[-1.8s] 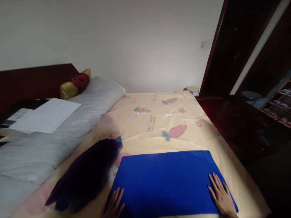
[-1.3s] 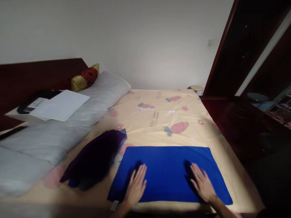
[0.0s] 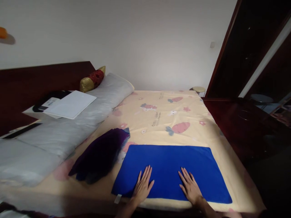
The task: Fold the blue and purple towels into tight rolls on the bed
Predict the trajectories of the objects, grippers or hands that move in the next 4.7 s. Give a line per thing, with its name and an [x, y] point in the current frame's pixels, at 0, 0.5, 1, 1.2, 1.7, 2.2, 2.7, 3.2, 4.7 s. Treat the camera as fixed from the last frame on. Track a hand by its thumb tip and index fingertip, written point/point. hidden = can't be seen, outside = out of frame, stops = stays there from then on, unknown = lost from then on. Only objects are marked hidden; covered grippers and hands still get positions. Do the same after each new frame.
left hand: [152, 180]/[152, 168] [128, 187]/[130, 174] [167, 155]/[168, 147] [144, 150]/[143, 144] [161, 151]/[162, 143] [141, 151]/[139, 144] [168, 158]/[169, 149] [133, 172]/[134, 162] [170, 164]/[171, 154]
right hand: [182, 184]/[180, 171] [210, 196]/[204, 180] [177, 157]/[176, 148] [198, 153]/[199, 145] [180, 152]/[181, 144] [204, 154]/[207, 147] [175, 160]/[175, 151] [201, 171]/[205, 160] [171, 165]/[169, 155]

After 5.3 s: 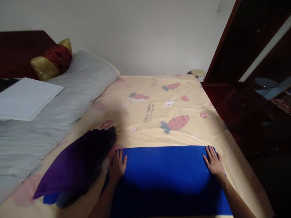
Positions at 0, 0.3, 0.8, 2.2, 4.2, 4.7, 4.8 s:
blue towel: [166, 179] [166, 179] [166, 179] [166, 179] [174, 177] [155, 161] [151, 166]
left hand: [125, 157]/[121, 150] [122, 158]/[120, 150] [160, 157]/[161, 148] [106, 204]/[103, 193] [159, 135]/[159, 137] unknown
right hand: [204, 156]/[206, 147] [210, 159]/[213, 149] [171, 157]/[171, 148] [221, 198]/[221, 183] outside outside/[269, 114] outside/[254, 104]

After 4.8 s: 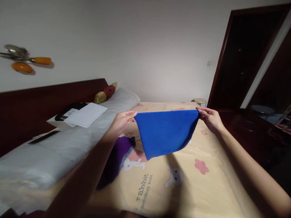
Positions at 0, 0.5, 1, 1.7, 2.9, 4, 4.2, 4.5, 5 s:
blue towel: [167, 132] [170, 133] [169, 134] [169, 144] [176, 175] [175, 178] stops
left hand: [138, 114]/[139, 113] [139, 115]/[138, 113] [139, 117]/[137, 116] [141, 123]/[138, 125] [153, 206]/[155, 207] [169, 194]/[171, 181] [164, 197]/[164, 184] [166, 187]/[166, 175] [162, 180]/[163, 170]
right hand: [198, 110]/[198, 109] [203, 108]/[203, 109] [200, 113]/[201, 114] [198, 119]/[202, 125] unknown

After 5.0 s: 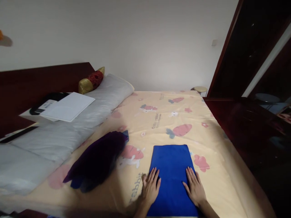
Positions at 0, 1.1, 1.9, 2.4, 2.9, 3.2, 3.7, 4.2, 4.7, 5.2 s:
left hand: [158, 180]/[159, 169] [168, 152]/[168, 144] [160, 150]/[159, 142] [167, 154]/[166, 145] [160, 155]/[156, 147] [167, 167]/[167, 157] [165, 176]/[165, 165] [155, 188]/[155, 177] [168, 194]/[172, 184] [155, 200]/[157, 188]
right hand: [184, 182]/[187, 169] [171, 153]/[170, 146] [181, 152]/[184, 144] [180, 154]/[182, 146] [181, 156]/[183, 148] [173, 168]/[174, 158] [179, 175]/[182, 164] [185, 187]/[190, 175] [174, 193]/[172, 183] [187, 204]/[189, 190]

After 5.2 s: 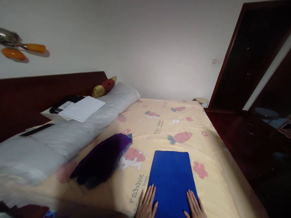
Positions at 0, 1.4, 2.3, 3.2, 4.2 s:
left hand: [154, 202]/[156, 189] [143, 216]/[149, 213] [146, 200]/[148, 199] [148, 204]/[146, 204] [159, 200]/[152, 194]
right hand: [185, 210]/[187, 195] [199, 211]/[198, 211] [200, 204]/[197, 198] [202, 212]/[200, 212] [199, 209]/[195, 205]

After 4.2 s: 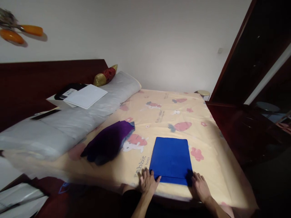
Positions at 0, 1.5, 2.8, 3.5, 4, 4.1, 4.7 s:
left hand: [159, 175]/[152, 171] [154, 182]/[154, 171] [151, 181]/[159, 176] [159, 176]/[162, 167] [160, 177]/[165, 173] [159, 177]/[164, 173] [164, 176]/[168, 172]
right hand: [193, 183]/[189, 181] [188, 189]/[184, 186] [188, 184]/[182, 179] [177, 179]/[175, 172] [176, 180]/[172, 176] [177, 179]/[173, 174] [175, 180]/[171, 172]

